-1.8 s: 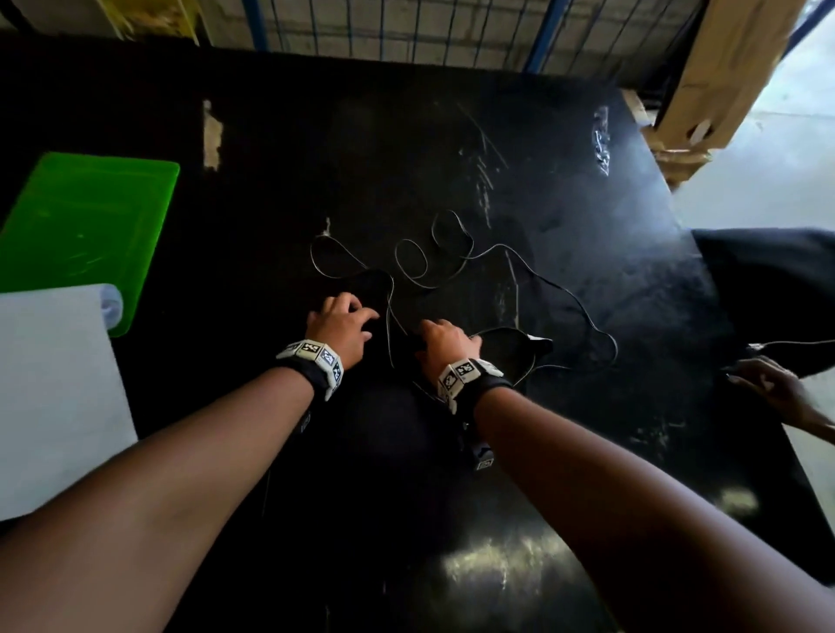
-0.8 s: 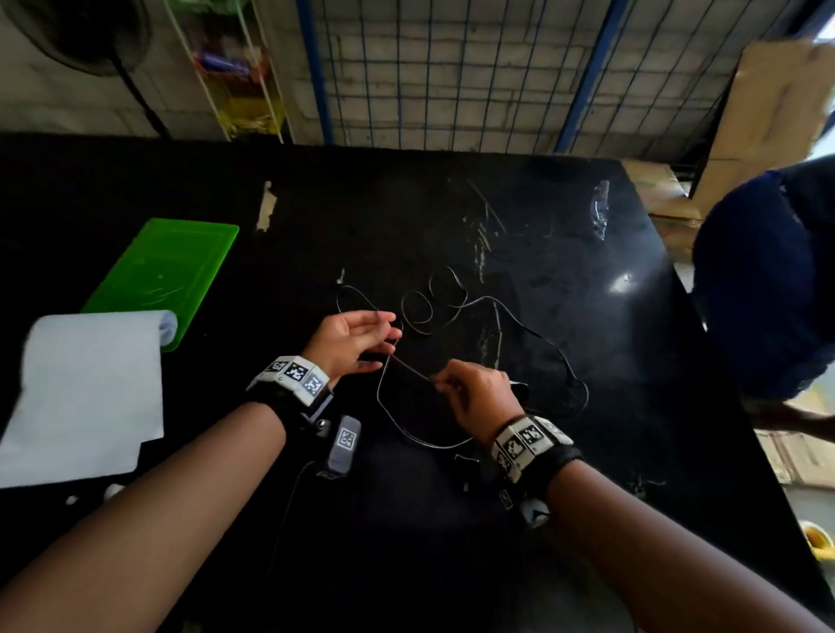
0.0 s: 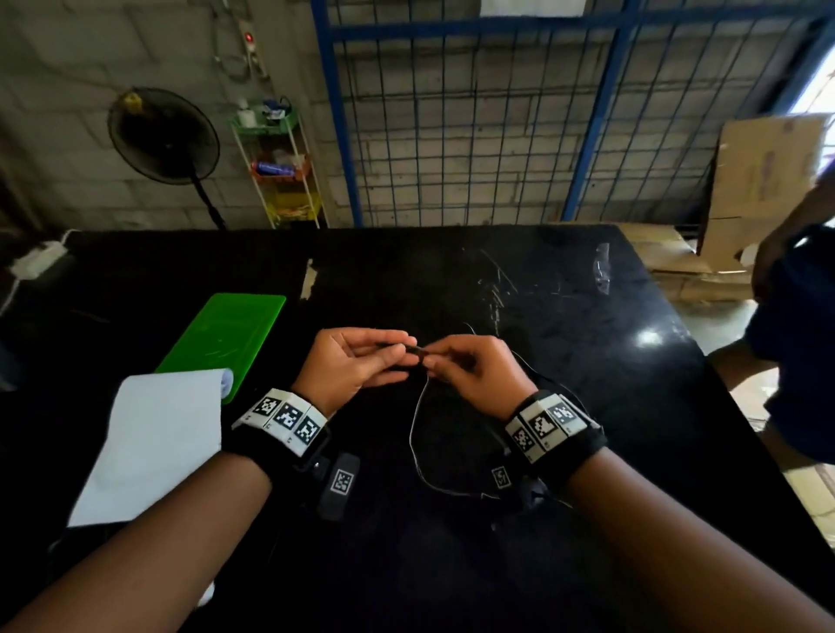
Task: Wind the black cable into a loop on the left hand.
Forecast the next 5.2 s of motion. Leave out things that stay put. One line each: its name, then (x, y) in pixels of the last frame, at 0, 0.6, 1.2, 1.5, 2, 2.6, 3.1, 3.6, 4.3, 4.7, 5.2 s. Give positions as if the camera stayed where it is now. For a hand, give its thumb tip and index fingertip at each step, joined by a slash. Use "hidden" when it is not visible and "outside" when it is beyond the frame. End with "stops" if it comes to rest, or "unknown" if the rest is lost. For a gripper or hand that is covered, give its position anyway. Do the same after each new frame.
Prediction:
thin black cable: (424, 372) (425, 352) (418, 362) (428, 370) (435, 371) (440, 358) (426, 366) (429, 369) (430, 376) (441, 365) (421, 330)
left hand: (401, 351)/(407, 341) (410, 354)/(435, 356) (390, 291)/(406, 283) (402, 306)/(422, 298) (410, 319)/(439, 309) (429, 351)/(453, 361) (416, 301)/(435, 294) (393, 291)/(411, 282) (416, 318)/(440, 318) (438, 364)/(461, 372) (420, 287)/(459, 285)
right hand: (428, 362)/(420, 356) (431, 320)/(422, 307) (429, 385)/(414, 377) (447, 383)/(433, 373) (450, 378)/(436, 369) (475, 347)/(464, 331) (437, 388)/(424, 394) (441, 404)/(433, 424) (437, 419)/(424, 418) (469, 337)/(450, 312) (449, 334)/(441, 348)

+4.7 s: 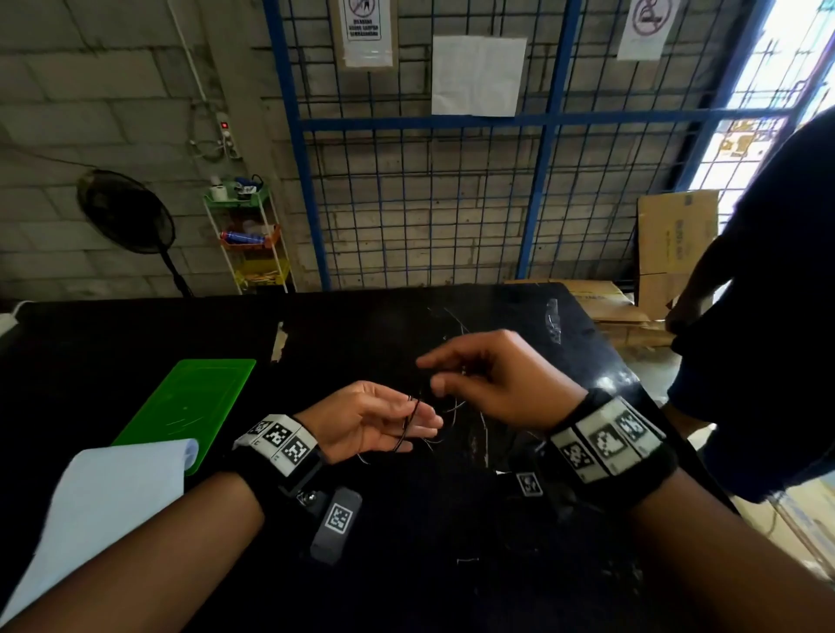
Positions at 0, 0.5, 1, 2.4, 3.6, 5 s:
thin black cable: (414, 411) (395, 380) (415, 395) (402, 399) (383, 374) (347, 353)
left hand: (411, 410)/(431, 417) (392, 342)/(425, 339) (408, 389)/(437, 396) (398, 373)/(433, 379) (384, 352)/(410, 357) (334, 335)/(355, 328)
right hand: (436, 383)/(420, 362) (419, 383)/(413, 395) (460, 334)/(450, 327) (419, 332)/(412, 330) (390, 325)/(385, 317) (391, 407)/(390, 414)

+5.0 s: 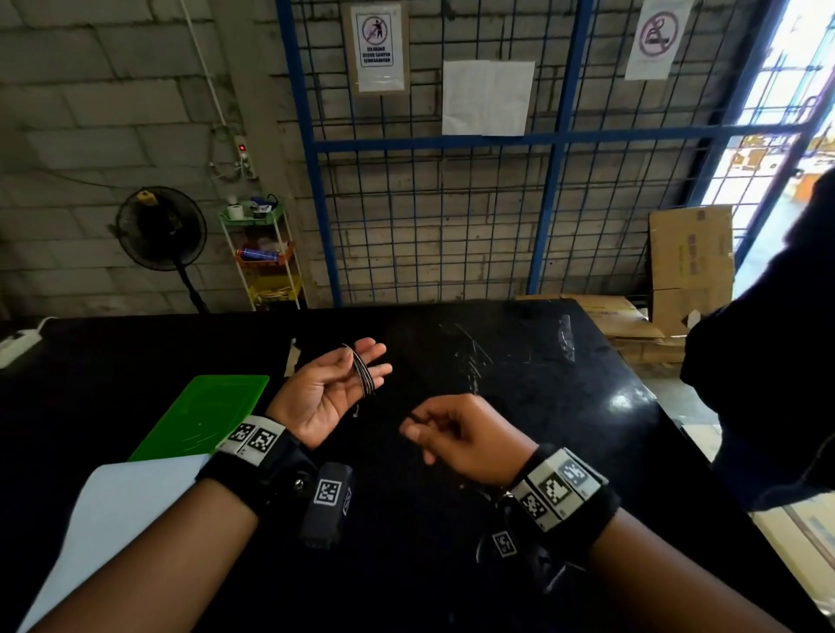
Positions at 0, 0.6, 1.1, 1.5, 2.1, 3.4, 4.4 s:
thin black cable: (364, 373) (401, 407) (359, 338) (359, 368) (358, 348) (359, 350) (340, 331)
left hand: (351, 355)/(372, 348) (404, 388)/(427, 395) (348, 315)/(368, 308) (352, 353)/(374, 353) (351, 323)/(389, 316) (349, 330)/(390, 322) (324, 310)/(353, 299)
right hand: (408, 428)/(407, 435) (406, 363)/(407, 356) (397, 410)/(379, 400) (401, 395)/(389, 396) (396, 354)/(379, 344) (387, 377)/(385, 380) (420, 450)/(411, 452)

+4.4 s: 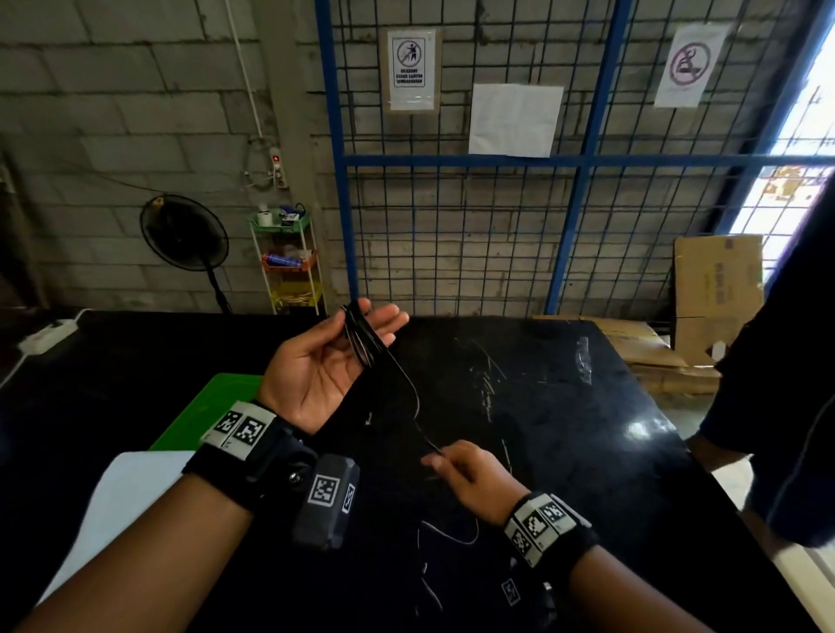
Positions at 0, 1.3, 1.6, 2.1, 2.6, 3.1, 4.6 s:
thin black cable: (363, 337) (402, 404) (383, 375) (369, 354) (347, 345) (398, 394) (395, 396)
left hand: (351, 315)/(378, 306) (399, 393)/(420, 401) (378, 350)/(413, 354) (355, 338)/(380, 323) (327, 329)/(352, 321) (394, 379)/(413, 384) (392, 375)/(418, 382)
right hand: (432, 459)/(422, 460) (410, 339)/(411, 340) (416, 342)/(405, 352) (388, 398)/(373, 407) (405, 442)/(385, 423) (417, 354)/(396, 343) (406, 340)/(400, 334)

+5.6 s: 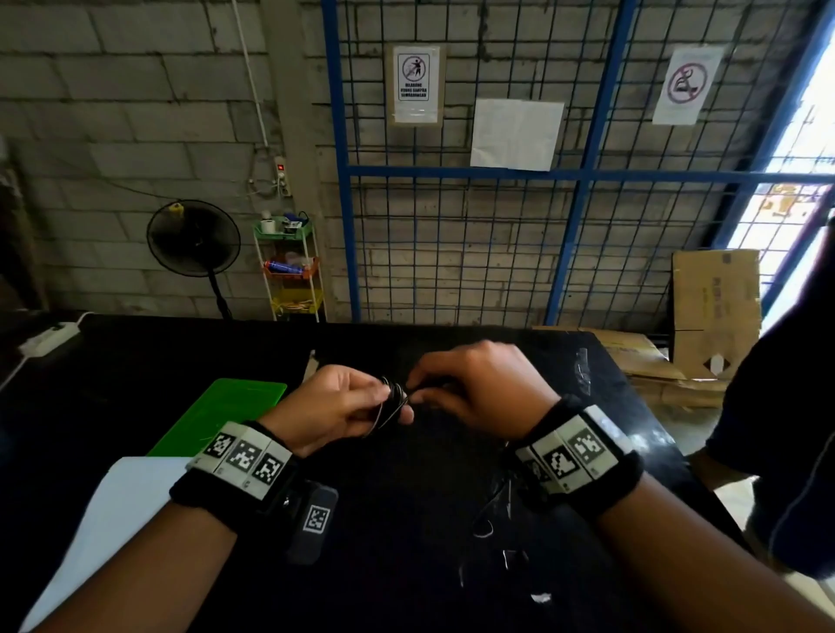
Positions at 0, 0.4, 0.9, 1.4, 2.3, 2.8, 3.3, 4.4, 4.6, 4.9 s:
thin black cable: (391, 402) (382, 387) (327, 331) (352, 330) (393, 405) (370, 397) (338, 331) (391, 392) (402, 409) (384, 393)
left hand: (387, 388)/(404, 399) (380, 363)/(413, 370) (308, 319)/(332, 305) (326, 318)/(353, 305) (393, 390)/(414, 402) (369, 373)/(402, 381) (316, 319)/(341, 303) (388, 376)/(407, 382) (398, 396)/(418, 408) (379, 367)/(413, 372)
right hand: (414, 391)/(405, 380) (419, 370)/(397, 336) (406, 428)/(390, 388) (402, 438)/(402, 436) (413, 366)/(413, 365) (424, 368)/(438, 379) (405, 419)/(390, 418) (417, 392)/(421, 401) (418, 374)/(424, 364) (411, 368)/(400, 366)

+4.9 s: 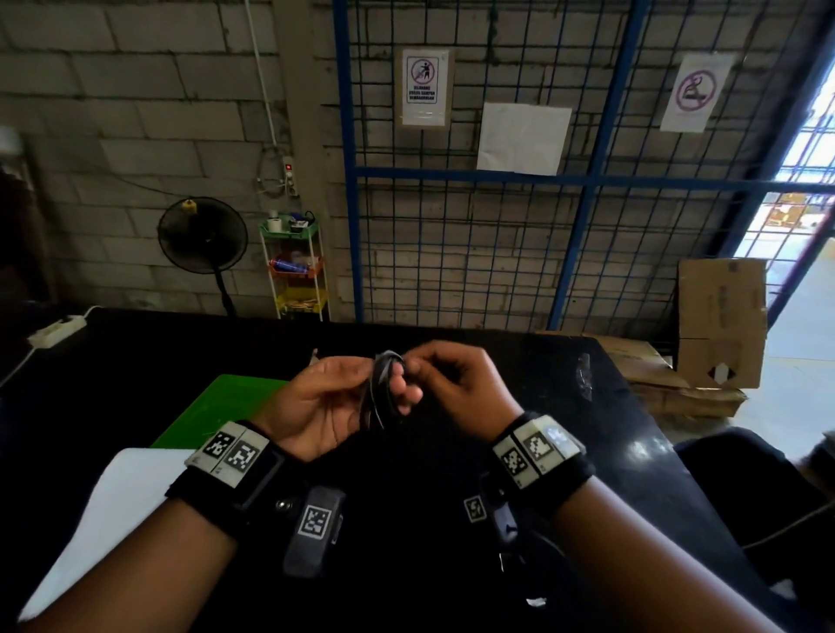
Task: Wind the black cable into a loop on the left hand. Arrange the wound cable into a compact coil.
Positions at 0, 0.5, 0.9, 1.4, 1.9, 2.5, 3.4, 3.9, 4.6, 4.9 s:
thin black cable: (382, 390) (368, 353) (394, 382) (404, 396) (354, 347) (403, 404) (361, 357) (376, 358) (392, 365) (398, 365)
left hand: (378, 364)/(411, 371) (346, 339)/(373, 331) (388, 374)/(406, 377) (397, 380)/(427, 381) (336, 338)/(362, 328) (399, 394)/(419, 397) (344, 349)/(369, 331) (353, 348)/(381, 331) (379, 364)/(403, 348) (386, 363)/(411, 349)
right hand: (410, 367)/(399, 365) (396, 447)/(374, 429) (421, 379)/(425, 388) (419, 362)/(403, 355) (408, 442)/(393, 404) (429, 349)/(426, 326) (419, 436)/(380, 387) (412, 397)/(405, 379) (396, 402)/(410, 370) (403, 402)/(417, 373)

